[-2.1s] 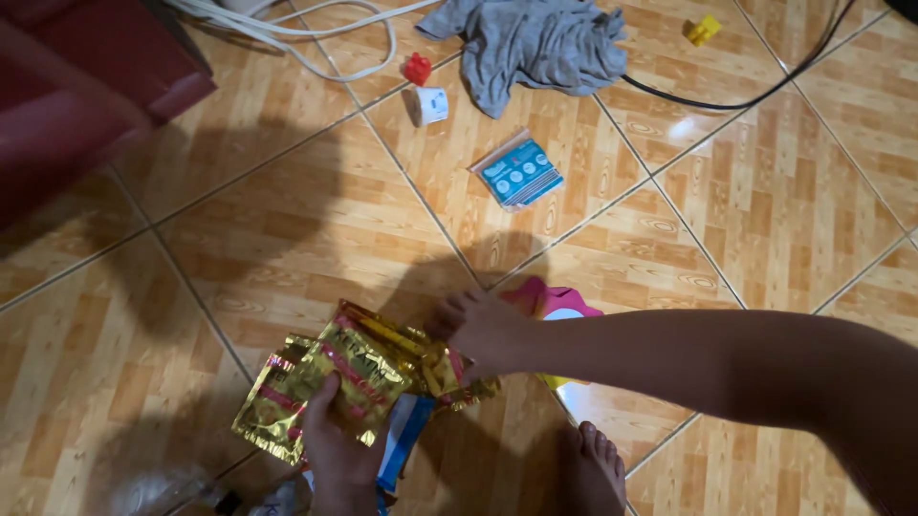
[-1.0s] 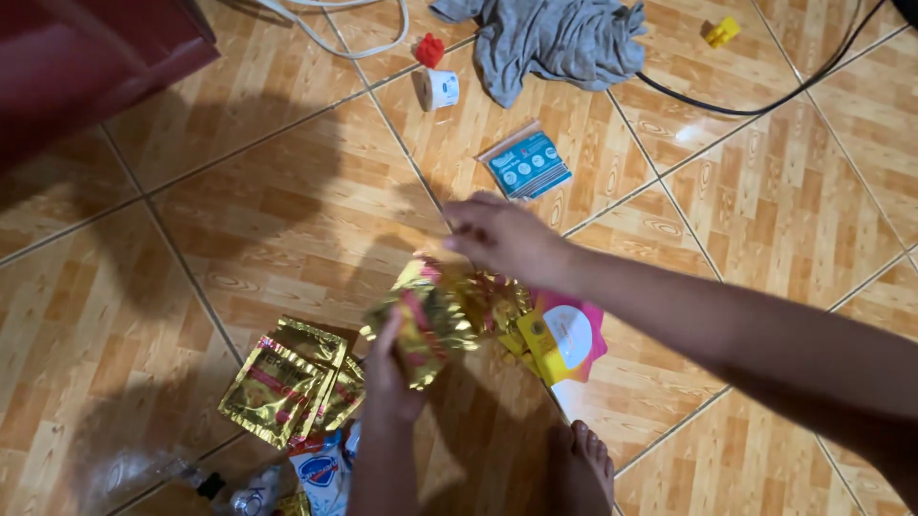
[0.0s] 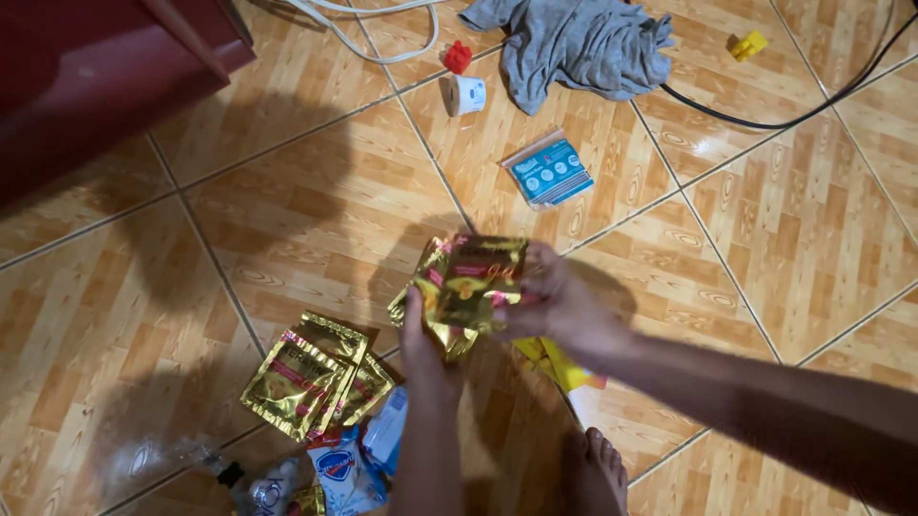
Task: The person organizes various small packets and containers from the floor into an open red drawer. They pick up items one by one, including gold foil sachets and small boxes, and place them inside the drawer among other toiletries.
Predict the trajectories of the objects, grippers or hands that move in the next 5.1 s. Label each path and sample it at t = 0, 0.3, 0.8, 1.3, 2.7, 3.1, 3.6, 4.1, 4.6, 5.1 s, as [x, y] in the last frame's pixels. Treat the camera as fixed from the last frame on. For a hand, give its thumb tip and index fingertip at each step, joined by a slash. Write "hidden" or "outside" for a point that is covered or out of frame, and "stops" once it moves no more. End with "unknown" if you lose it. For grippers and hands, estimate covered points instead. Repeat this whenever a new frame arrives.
stack of gold foil sachets: [430, 294] [443, 290] [456, 279] [472, 270] hidden hidden hidden hidden hidden hidden
single gold foil sachet: [482, 281] [466, 294] hidden hidden hidden hidden hidden hidden hidden hidden
left hand: [411, 295]/[435, 285] [399, 284]/[435, 265] [389, 288]/[433, 262] [490, 284]/[439, 247] unknown
right hand: [504, 314]/[508, 246] [523, 280]/[522, 285] [496, 284]/[513, 266] [498, 305]/[489, 205] unknown

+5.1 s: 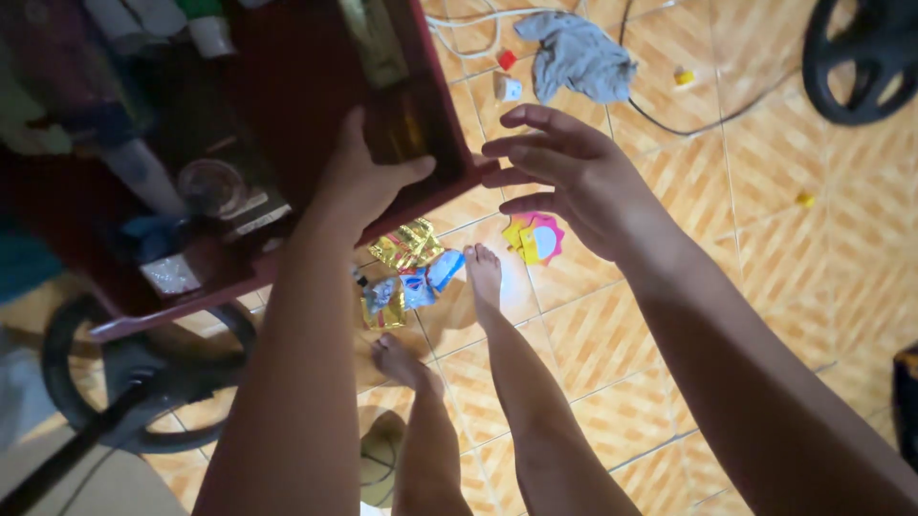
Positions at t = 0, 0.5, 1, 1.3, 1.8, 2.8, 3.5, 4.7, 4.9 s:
stack of gold foil sachets: [399, 129] [353, 139] stops
bunch of gold foil sachets: [406, 245] [406, 245] [406, 245] [406, 245] [383, 259] [555, 325] [546, 290] [364, 307] [349, 267]
single gold foil sachet: [384, 314] [384, 314] [384, 314] [365, 339] [368, 332] hidden hidden hidden hidden
left hand: [432, 168]/[356, 106] [478, 260]/[455, 217] [391, 329]/[378, 317] [360, 358]/[338, 346] [372, 340]/[354, 345] [511, 376]/[487, 333] [517, 339]/[500, 301] [291, 389]/[293, 241] [246, 323]/[285, 248]
right hand: [521, 153]/[510, 119] [594, 250]/[579, 217] [472, 300]/[470, 293] [415, 289]/[429, 257] [394, 262]/[397, 246] [636, 330]/[609, 272] [689, 290]/[682, 203] [382, 259]/[383, 178] [449, 197]/[432, 153]

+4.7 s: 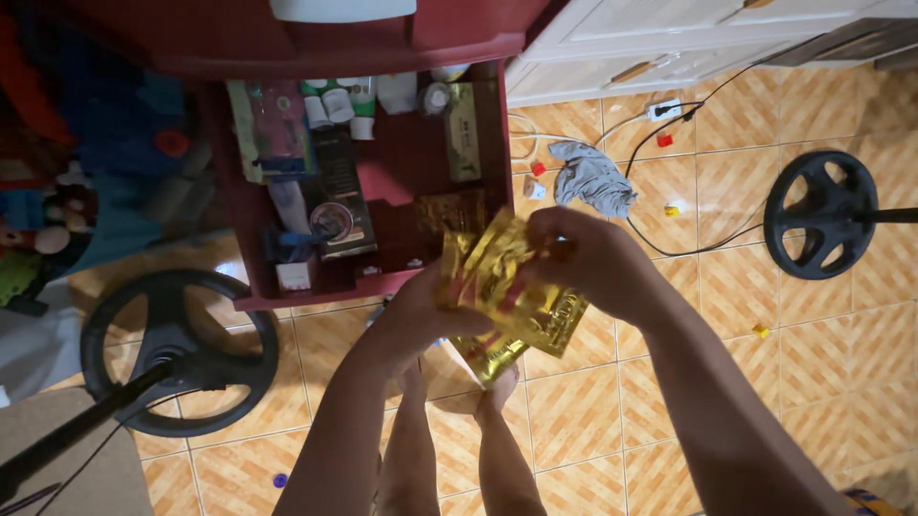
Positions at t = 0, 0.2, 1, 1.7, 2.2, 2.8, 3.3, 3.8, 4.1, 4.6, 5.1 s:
bunch of gold foil sachets: [509, 294] [505, 277] [541, 276] [518, 291] [518, 349] [457, 321] [489, 300] [442, 190] [441, 190] [462, 197] [468, 193]
left hand: [488, 319]/[483, 259] [464, 291]/[468, 262] [499, 286]/[493, 251] [465, 275]/[451, 248] [440, 295]/[436, 269] [454, 320]/[437, 287] [498, 316]/[474, 271] [426, 176]/[428, 135] [426, 189]/[405, 180] [438, 191]/[428, 187] [472, 201]/[431, 170]
right hand: [529, 271]/[529, 237] [559, 249]/[555, 230] [598, 273]/[592, 248] [575, 326]/[559, 296] [581, 376]/[578, 349] [610, 324]/[606, 298] [514, 301]/[531, 276] [446, 199]/[459, 187] [436, 217]/[448, 186] [489, 201]/[492, 178] [491, 216]/[490, 188]

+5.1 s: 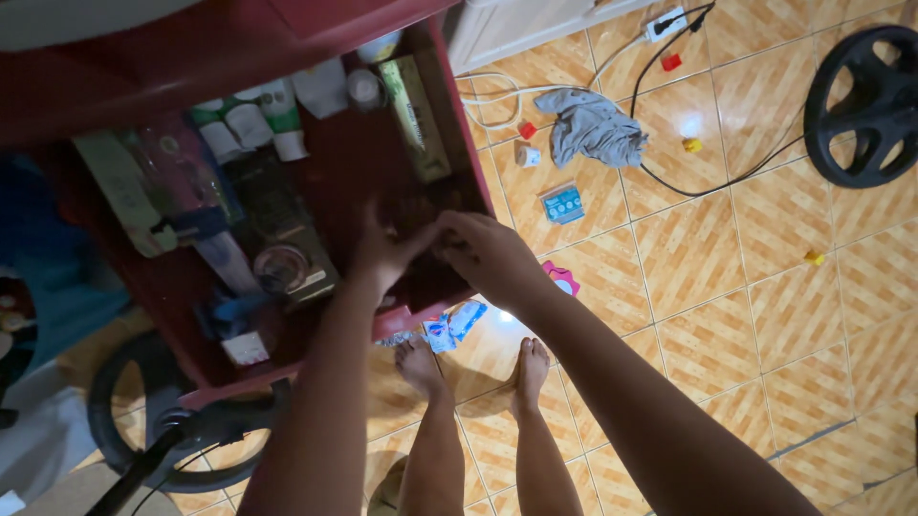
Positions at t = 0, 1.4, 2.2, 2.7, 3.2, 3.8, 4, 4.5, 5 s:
bunch of gold foil sachets: [416, 229] hidden hidden hidden [367, 234] stops
pink and yellow sun-shaped packets: [559, 280] [559, 280] [542, 292] [607, 371] [547, 396] [407, 396] [416, 403] [356, 382] [322, 229]
blue and white soap pack: [466, 320] [466, 320] [470, 311] [512, 371] [437, 449] [303, 416] [327, 413] [287, 380] [249, 394]
left hand: [433, 226]/[381, 192] [515, 380]/[500, 362] [471, 328]/[456, 302] [535, 380]/[526, 357] [481, 428]/[454, 402] [333, 413]/[333, 392] [351, 414]/[348, 392] [308, 384]/[301, 361] [272, 383]/[265, 367]
right hand: [450, 254]/[444, 219] [605, 356]/[600, 314] [553, 291]/[552, 289] [622, 359]/[614, 342] [616, 360]/[588, 358] [500, 370]/[475, 363] [508, 398]/[483, 370] [419, 348]/[412, 300] [354, 220]/[350, 197]

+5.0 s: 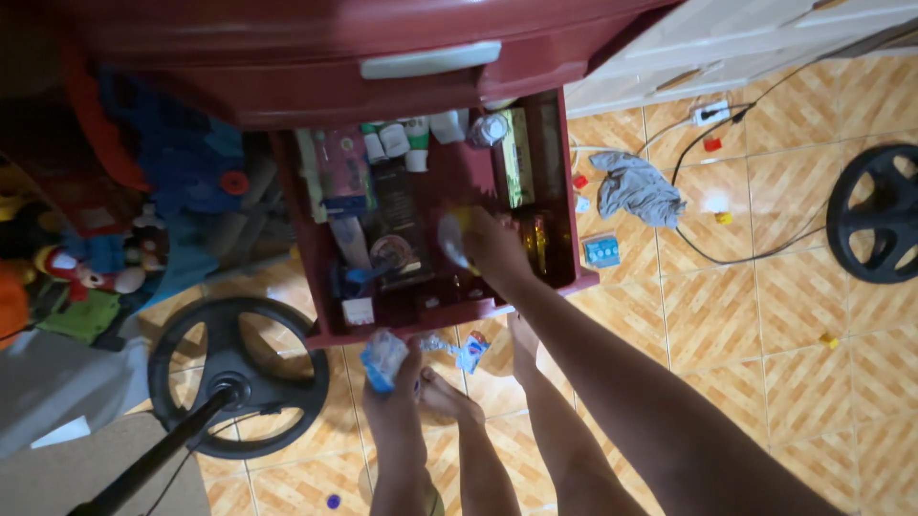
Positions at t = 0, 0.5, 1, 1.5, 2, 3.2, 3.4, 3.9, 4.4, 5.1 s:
blue and white soap pack: [383, 360] [380, 336] [406, 297] [460, 260] [497, 247] [451, 238] [447, 246] [459, 265] [476, 258] [494, 234]
left hand: [411, 352]/[397, 341] [418, 339]/[401, 325] [449, 310]/[426, 277] [483, 275]/[461, 248] [474, 273]/[476, 278] [441, 291]/[427, 280] [443, 293]/[428, 290] [465, 313]/[446, 312] [483, 319]/[454, 297] [467, 313]/[446, 277]
right hand: [471, 237]/[469, 219] [462, 248]/[466, 222] [477, 249]/[481, 237] [471, 271]/[466, 234] [500, 237]/[496, 204] [447, 267]/[440, 213] [444, 279]/[440, 226] [466, 285]/[456, 241] [490, 288]/[478, 237] [508, 255]/[500, 219]

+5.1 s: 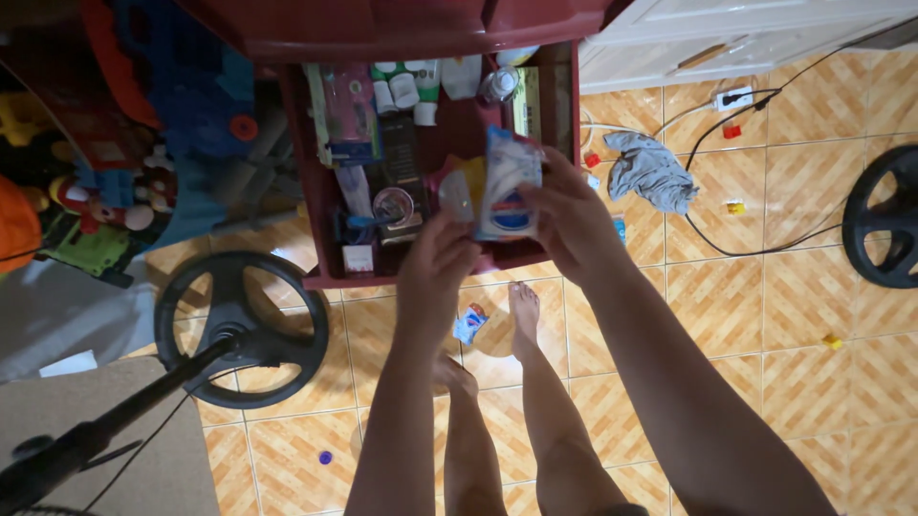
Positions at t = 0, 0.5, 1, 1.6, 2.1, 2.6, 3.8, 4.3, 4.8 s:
pink and yellow sun-shaped packets: [458, 189] [458, 189] [458, 189] [490, 171] [489, 193] [477, 193] [487, 134] stops
blue and white soap pack: [509, 185] [490, 178] [490, 132] stops
torn blue and white soap wrapper: [469, 322] [469, 322] [469, 322] [469, 322] [469, 322] [469, 322] [469, 322] [549, 293] [614, 270]
clear plastic wrap with black band: [432, 302] [432, 302] [432, 302] [432, 302] [432, 302] [432, 302] [432, 302] [469, 302] [515, 268]
left hand: [477, 248]/[459, 214] [476, 246]/[463, 216] [482, 244]/[472, 214] [548, 228]/[529, 198] [531, 226]/[495, 195] [502, 228]/[475, 196] [504, 281]/[505, 268] [475, 315]/[469, 292] [534, 280]/[531, 269]
right hand: [523, 188]/[518, 154] [495, 176]/[494, 157] [519, 176]/[516, 145] [595, 223]/[579, 183] [549, 230]/[550, 158] [511, 222]/[517, 157] [523, 282]/[520, 271] [502, 318]/[497, 315] [609, 268]/[598, 247]

